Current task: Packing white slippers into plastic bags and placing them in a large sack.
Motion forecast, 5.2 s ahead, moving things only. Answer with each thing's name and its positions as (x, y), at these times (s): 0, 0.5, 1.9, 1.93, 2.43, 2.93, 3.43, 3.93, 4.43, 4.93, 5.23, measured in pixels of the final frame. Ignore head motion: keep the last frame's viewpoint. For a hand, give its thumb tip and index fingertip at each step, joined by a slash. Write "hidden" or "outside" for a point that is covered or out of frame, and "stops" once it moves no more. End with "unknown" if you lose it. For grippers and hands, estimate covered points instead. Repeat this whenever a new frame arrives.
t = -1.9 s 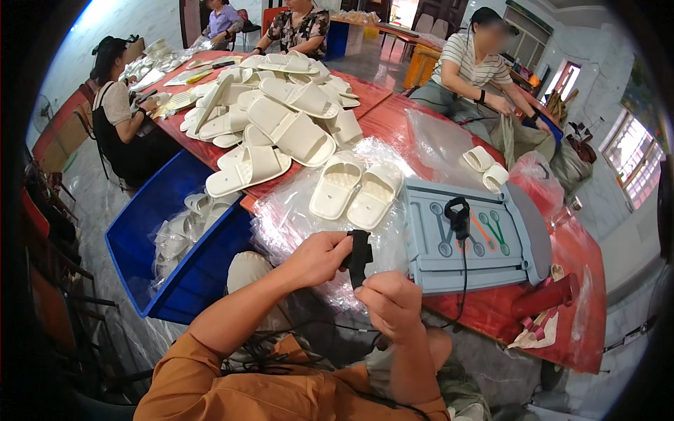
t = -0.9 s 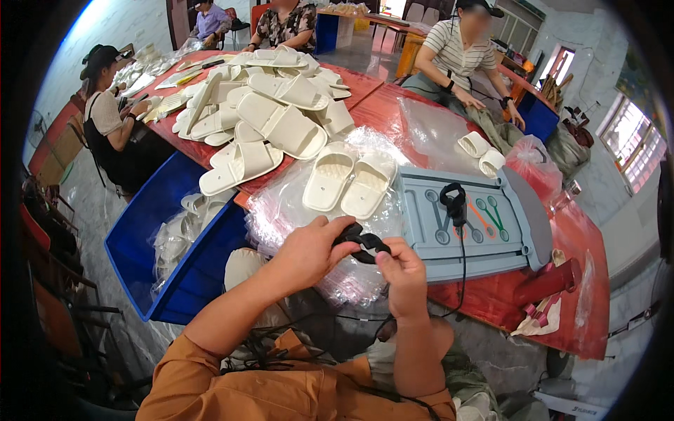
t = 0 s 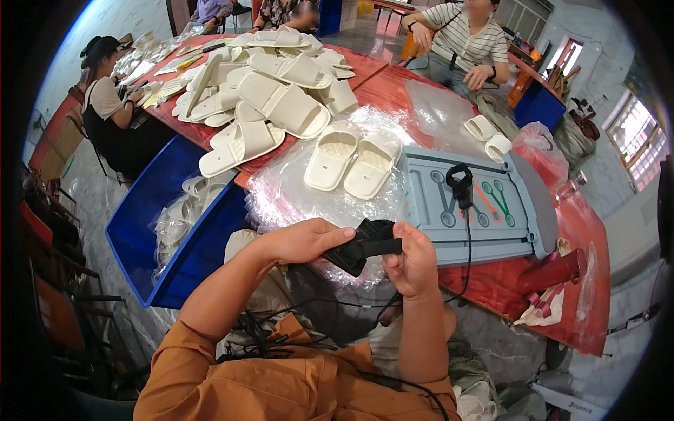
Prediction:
black wrist camera with strap: (362, 246) (353, 255) (358, 232) (359, 232) (363, 237) (357, 235) (355, 233) (356, 244) (355, 239) (355, 234) (354, 233)
left hand: (354, 233)/(346, 259) (349, 244)/(358, 263) (346, 249)/(346, 209) (346, 249)/(347, 210) (328, 245)/(353, 228) (320, 238)/(351, 230) (318, 238)/(348, 229) (324, 252)/(339, 224) (326, 250)/(344, 237) (327, 245)/(343, 228) (327, 241)/(344, 238)
right hand: (398, 224)/(390, 233) (391, 236)/(383, 224) (352, 249)/(367, 216) (353, 248)/(369, 217) (375, 241)/(376, 227) (376, 247)/(366, 242) (378, 243)/(365, 227) (350, 260)/(364, 243) (362, 252)/(362, 240) (355, 253)/(359, 236) (359, 254)/(366, 243)

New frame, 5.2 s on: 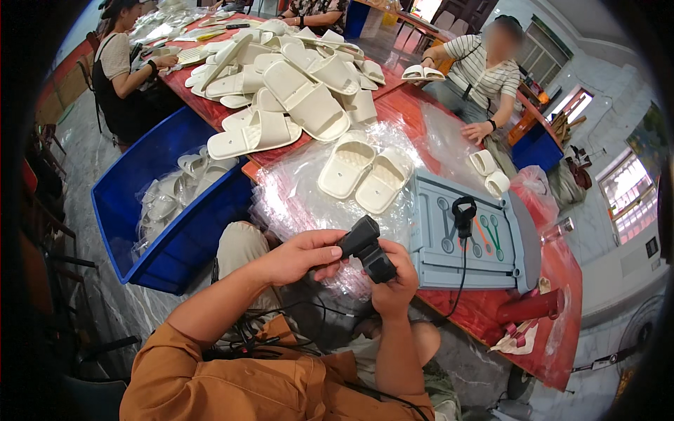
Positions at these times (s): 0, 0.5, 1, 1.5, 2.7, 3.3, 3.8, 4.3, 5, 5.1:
black wrist camera with strap: (366, 246) (364, 241) (363, 241) (366, 244) (369, 252) (362, 240) (361, 241) (383, 279) (357, 244) (357, 243)
left hand: (341, 250)/(355, 249) (340, 246)/(352, 251) (341, 248)/(354, 247) (346, 256)/(356, 235) (352, 281)/(346, 259) (349, 259)/(340, 240) (349, 259)/(340, 241) (363, 302)/(359, 286) (341, 273)/(335, 258) (341, 272)/(335, 258)
right hand: (365, 267)/(375, 257) (367, 260)/(373, 243) (367, 259)/(373, 244) (367, 257)/(379, 237) (356, 258)/(370, 240) (355, 256)/(364, 250) (353, 257)/(362, 248) (367, 256)/(387, 234) (355, 258)/(376, 228) (355, 259)/(375, 229)

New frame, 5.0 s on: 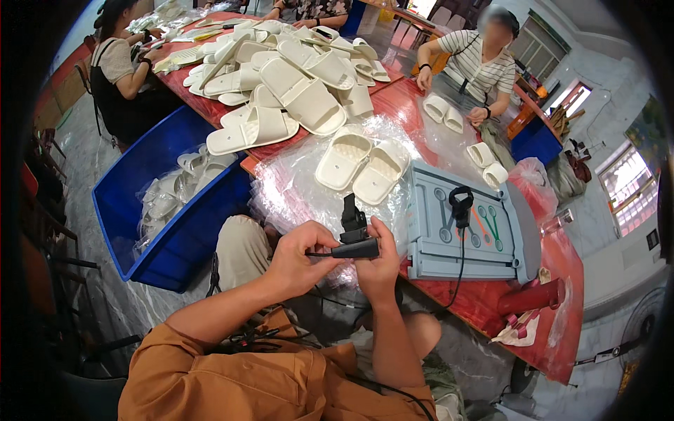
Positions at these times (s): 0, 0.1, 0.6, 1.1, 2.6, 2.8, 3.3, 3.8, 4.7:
black wrist camera with strap: (355, 234) (355, 233) (356, 236) (356, 238) (355, 225) (357, 226) (352, 229) (346, 212) (360, 205)
left hand: (340, 263)/(333, 247) (339, 262)/(334, 247) (341, 263)/(334, 249) (340, 263)/(335, 249) (323, 214)/(334, 215) (331, 224)/(331, 214) (348, 235)/(367, 223) (354, 202)/(366, 194) (392, 234)/(408, 185)
right hand: (354, 248)/(374, 218) (354, 249)/(373, 219) (355, 249)/(372, 222) (354, 249)/(368, 224) (351, 251)/(363, 236) (361, 245)/(363, 242) (350, 254)/(357, 248) (356, 252)/(356, 239) (344, 265)/(337, 259)

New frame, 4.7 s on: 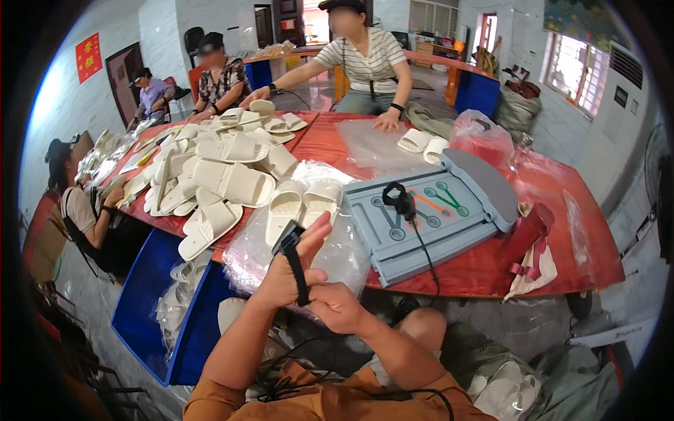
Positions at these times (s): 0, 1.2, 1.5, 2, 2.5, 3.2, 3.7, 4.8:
black wrist camera with strap: (292, 250) (282, 253) (299, 270) (288, 268) (284, 263) (259, 277) (275, 290) (285, 286)
left hand: (317, 262)/(321, 216) (368, 214)/(366, 198) (364, 209)/(369, 203) (352, 206)/(360, 209) (316, 187)/(331, 198) (350, 246)/(349, 244) (308, 195)/(337, 213) (319, 207)/(327, 211)
right hand: (309, 302)/(301, 300) (323, 279)/(314, 261) (320, 279)/(317, 271) (314, 283)/(316, 285) (317, 283)/(318, 287) (406, 214)/(410, 204) (325, 258)/(309, 241) (282, 303)/(289, 284)

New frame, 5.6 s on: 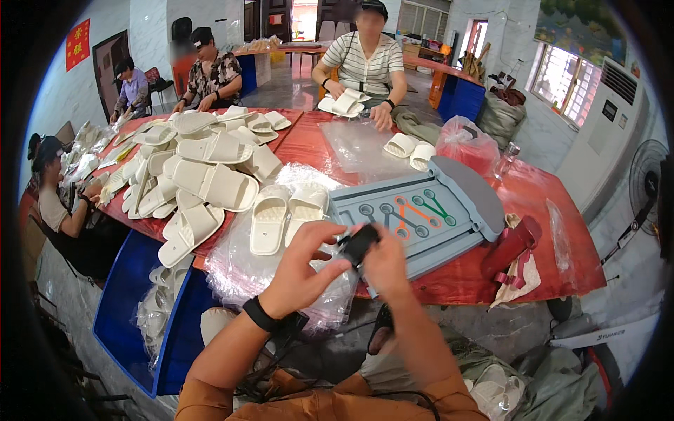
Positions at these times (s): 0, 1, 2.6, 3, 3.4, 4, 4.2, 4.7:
black wrist camera with strap: (272, 319) (242, 352) (264, 349) (272, 355) (275, 350) (268, 346) (262, 346) (258, 348)
black wrist camera with strap: (359, 244) (354, 292) (318, 296) (331, 299) (335, 300) (328, 276) (332, 281) (348, 294)
left hand: (342, 260)/(339, 235) (332, 332)/(329, 325) (329, 301)/(320, 289) (334, 309)/(328, 299) (344, 306)/(333, 303) (335, 289)/(320, 286) (338, 299)/(325, 287) (343, 325)/(348, 311)
right hand: (364, 236)/(358, 230) (366, 271)/(361, 269) (352, 284)/(337, 276) (367, 280)/(356, 275) (372, 284)/(365, 276) (368, 279)/(378, 262) (350, 296)/(341, 290) (348, 292)/(341, 278)

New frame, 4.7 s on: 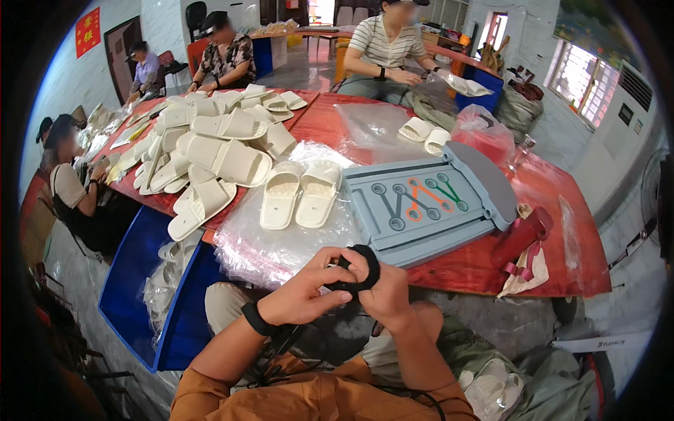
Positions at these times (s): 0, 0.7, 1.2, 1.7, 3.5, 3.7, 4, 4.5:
black wrist camera with strap: (261, 321) (276, 338) (280, 345) (278, 357) (260, 347) (253, 345) (255, 329) (257, 334)
black wrist camera with strap: (356, 269) (364, 275) (375, 289) (390, 312) (327, 367) (328, 368) (335, 357) (324, 348)
left hand: (348, 301)/(354, 288) (344, 299)/(351, 283) (353, 317)/(355, 306) (363, 341)/(369, 331) (341, 353)/(353, 355) (339, 351)/(346, 348) (340, 337)/(344, 335) (344, 329)/(348, 326)
right hand: (356, 269)/(349, 254) (367, 267)/(365, 244) (364, 280)/(366, 233) (384, 275)/(378, 221) (279, 374)/(274, 380) (282, 372)/(277, 378) (288, 368)/(283, 374) (275, 345)/(272, 348)

